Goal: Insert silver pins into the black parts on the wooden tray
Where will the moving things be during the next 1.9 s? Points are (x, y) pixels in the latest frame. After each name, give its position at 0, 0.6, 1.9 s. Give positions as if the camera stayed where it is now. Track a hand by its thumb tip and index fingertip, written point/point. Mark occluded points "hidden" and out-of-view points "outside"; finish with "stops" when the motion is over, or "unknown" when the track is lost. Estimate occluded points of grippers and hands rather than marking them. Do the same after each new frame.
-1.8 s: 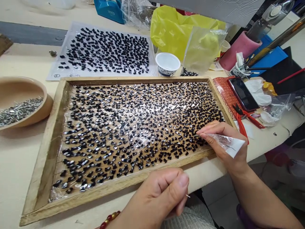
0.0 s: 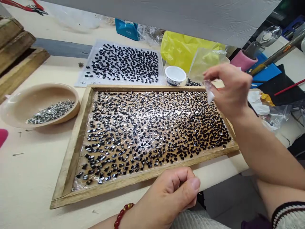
clear plastic glue cone: (210, 92) hidden (183, 74)
handful of silver pins: hidden (180, 187) (181, 177)
left hand: (201, 179)/(191, 200) (202, 181)/(193, 203) (199, 173)/(192, 185)
right hand: (207, 81)/(203, 80) (168, 65)/(178, 75) (200, 179)/(200, 180)

